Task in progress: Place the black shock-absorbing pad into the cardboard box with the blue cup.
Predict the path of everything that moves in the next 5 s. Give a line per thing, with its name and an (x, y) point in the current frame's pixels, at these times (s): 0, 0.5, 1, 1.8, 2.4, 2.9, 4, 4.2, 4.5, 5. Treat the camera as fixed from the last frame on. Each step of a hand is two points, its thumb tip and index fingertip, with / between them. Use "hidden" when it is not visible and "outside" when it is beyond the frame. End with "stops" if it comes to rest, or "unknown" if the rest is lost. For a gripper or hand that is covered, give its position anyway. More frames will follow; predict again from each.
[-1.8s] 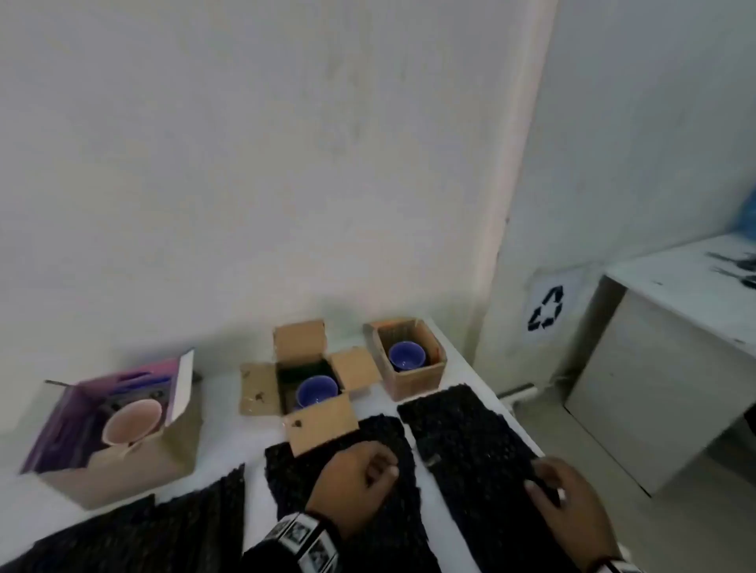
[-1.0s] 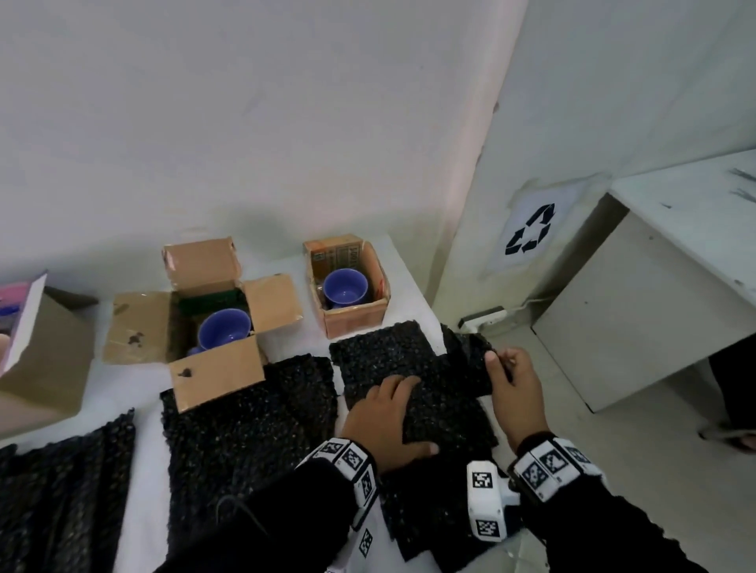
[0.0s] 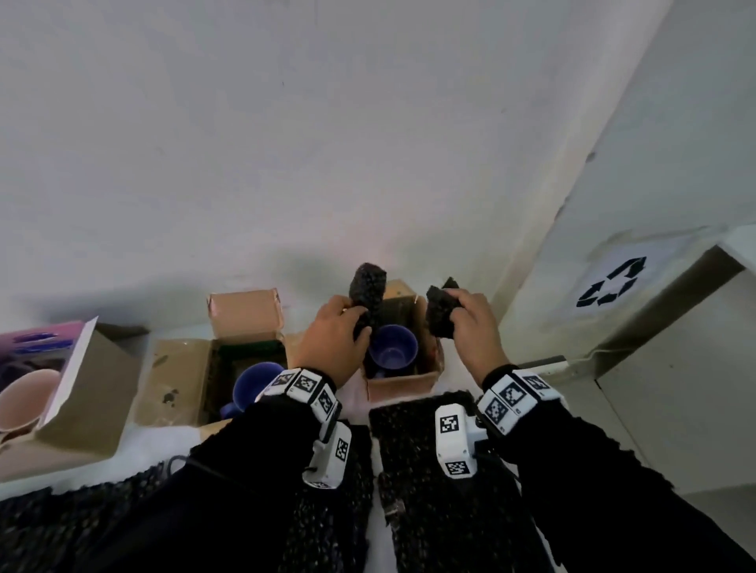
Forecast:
small black padding piece: (441, 310) (397, 308) (397, 312) (403, 320) (403, 320) (403, 320) (403, 320) hidden hidden hidden
small black padding piece: (367, 291) (383, 310) (377, 314) (378, 321) (378, 321) (378, 321) (378, 321) hidden hidden hidden
black shock-absorbing pad: (419, 449) (419, 449) (419, 449) (419, 449) (439, 458) (450, 432) (411, 370) (415, 352) (421, 360) (420, 353)
left hand: (367, 327)/(364, 309) (373, 320)/(376, 323) (385, 321)/(367, 330) (387, 355)/(374, 353) (424, 519)/(414, 471) (409, 453)/(388, 455) (393, 363)/(388, 359) (382, 366)/(396, 349) (412, 376)/(411, 372) (400, 377)/(384, 370)
right hand: (455, 310)/(440, 292) (415, 323)/(404, 319) (413, 322)/(414, 318) (433, 350)/(430, 344) (461, 537)/(464, 509) (478, 464)/(469, 438) (432, 359)/(407, 357) (446, 344)/(423, 338) (428, 343)/(427, 351) (427, 339)/(421, 323)

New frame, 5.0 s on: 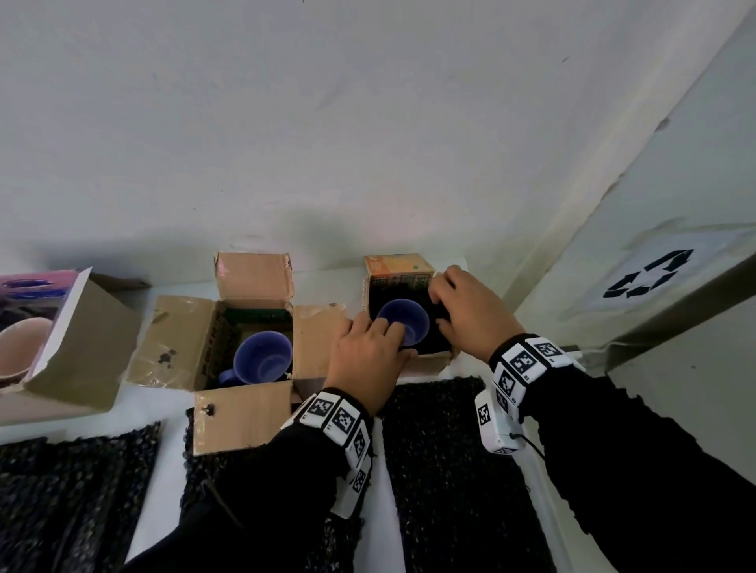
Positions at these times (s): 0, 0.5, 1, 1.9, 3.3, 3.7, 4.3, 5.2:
black shock-absorbing pad: (435, 336) (432, 338) (435, 337) (429, 342) (442, 353) (442, 353) (442, 353) hidden
black shock-absorbing pad: (437, 431) (437, 431) (437, 431) (437, 431) (451, 442) (456, 445) (442, 418) (393, 306)
left hand: (411, 359)/(393, 350) (408, 343)/(400, 328) (426, 357)/(415, 354) (405, 372)/(404, 365) (437, 505)/(444, 417) (441, 495)/(471, 430) (400, 447)/(399, 439) (385, 347)/(381, 341)
right hand: (443, 321)/(438, 303) (446, 317)/(441, 312) (441, 314)/(429, 301) (436, 341)/(441, 342) (474, 479)/(475, 469) (479, 458)/(470, 450) (472, 473)/(473, 463) (423, 289)/(414, 283)

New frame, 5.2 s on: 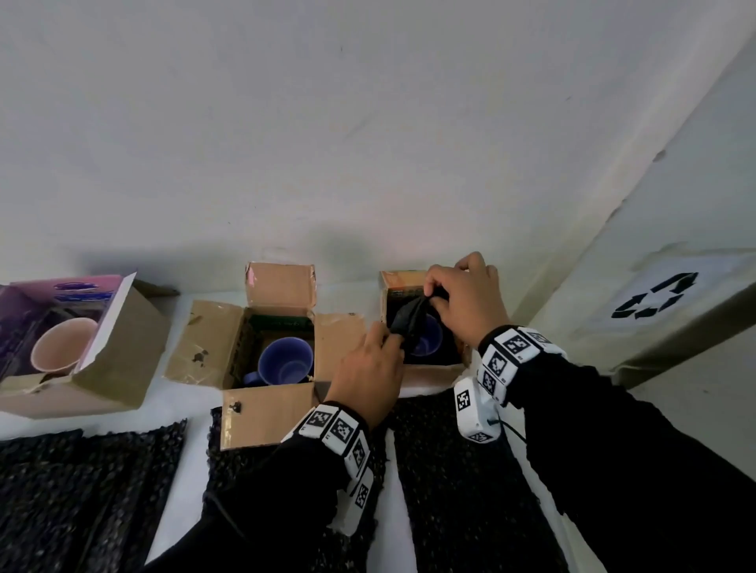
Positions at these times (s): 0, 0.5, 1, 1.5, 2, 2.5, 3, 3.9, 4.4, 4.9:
black shock-absorbing pad: (408, 317) (392, 328) (396, 332) (397, 351) (395, 347) (395, 348) (392, 344) (391, 334) (390, 330) (389, 325)
left hand: (401, 354)/(397, 348) (398, 367)/(390, 364) (370, 367)/(385, 353) (398, 363)/(395, 345) (393, 361)/(394, 357) (387, 358)/(389, 345) (394, 365)/(391, 359) (382, 381)/(388, 372) (381, 378)/(390, 362) (378, 384)/(388, 366)
right hand: (438, 300)/(429, 294) (403, 318)/(389, 315) (402, 310)/(393, 304) (391, 336)/(402, 339) (398, 335)/(386, 334) (402, 359)/(404, 341) (413, 357)/(395, 362) (403, 340)/(387, 334) (406, 331)/(387, 318) (436, 336)/(421, 328)

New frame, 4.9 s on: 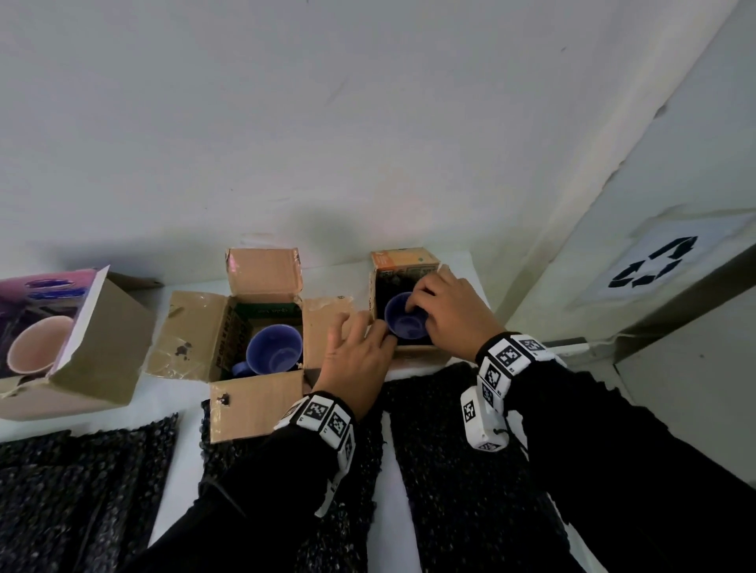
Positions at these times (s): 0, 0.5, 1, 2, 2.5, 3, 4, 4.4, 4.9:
black shock-absorbing pad: (437, 425) (467, 457) (475, 465) (454, 499) (428, 318) (433, 331) (436, 330) (421, 334) (427, 334)
left hand: (371, 368)/(381, 350) (421, 413)/(421, 389) (431, 487)/(427, 421) (428, 469)/(410, 418) (384, 324)/(390, 308) (401, 348)/(392, 349) (396, 322)/(388, 305) (384, 313)/(395, 299) (391, 319)/(419, 314)
right hand: (429, 316)/(413, 309) (488, 424)/(488, 413) (517, 450)/(504, 437) (449, 455)/(452, 431) (470, 317)/(456, 308) (435, 338)/(433, 343) (452, 321)/(451, 290) (435, 316)/(442, 313) (456, 326)/(437, 325)

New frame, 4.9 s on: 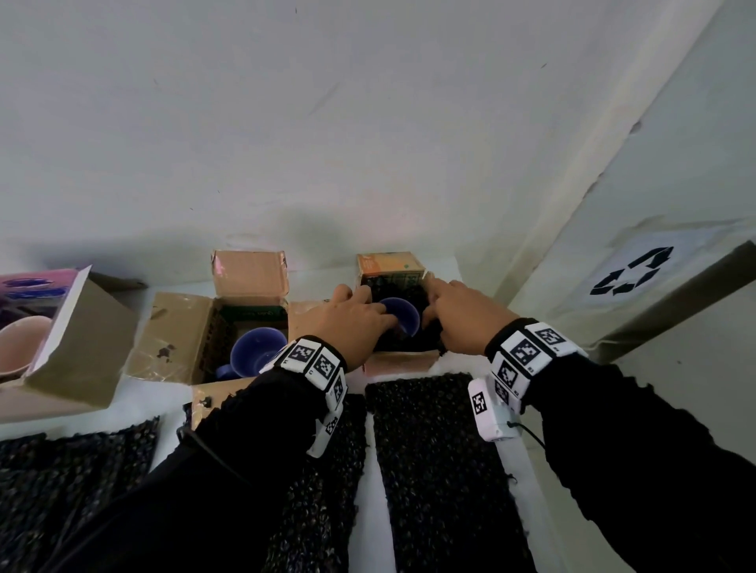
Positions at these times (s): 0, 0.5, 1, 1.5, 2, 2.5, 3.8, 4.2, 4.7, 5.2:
black shock-absorbing pad: (410, 339) (408, 340) (406, 341) (402, 342) (376, 331) (363, 320) (380, 317) stops
left hand: (377, 323)/(404, 319) (387, 356)/(377, 349) (359, 367)/(371, 357) (369, 366)/(385, 350) (362, 315)/(362, 311) (363, 335)/(354, 325) (377, 359)/(385, 333) (375, 359)/(359, 341) (370, 354)/(359, 342) (369, 360)/(363, 334)
right hand: (440, 331)/(421, 330) (434, 348)/(438, 344) (451, 343)/(444, 348) (444, 342)/(422, 336) (409, 342)/(382, 342) (367, 319)/(361, 311) (379, 305)/(374, 301) (379, 312)/(374, 298) (374, 302)/(363, 302) (387, 310)/(368, 296)

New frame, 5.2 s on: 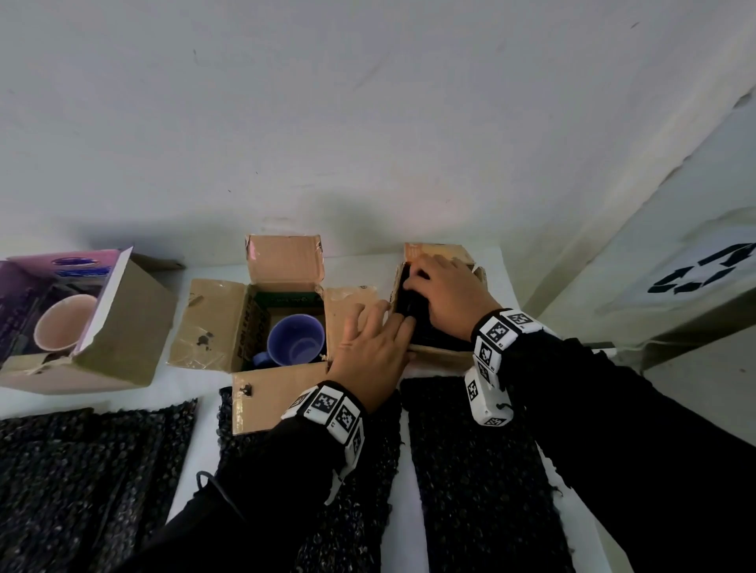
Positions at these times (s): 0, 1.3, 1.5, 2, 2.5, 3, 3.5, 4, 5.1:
black shock-absorbing pad: (413, 312) (435, 338) stops
left hand: (407, 356)/(400, 327) (406, 359)/(411, 336) (411, 356)/(414, 337) (408, 357)/(418, 352) (404, 366)/(417, 357) (405, 362)/(415, 357) (402, 360)/(416, 353) (394, 360)/(417, 345) (433, 480)/(430, 440)
right hand: (427, 303)/(406, 287) (464, 315)/(473, 320) (468, 327)/(469, 324) (461, 357)/(474, 352) (479, 328)/(468, 328) (472, 314)/(463, 305) (453, 297)/(427, 270) (439, 308)/(426, 282) (505, 455)/(517, 414)

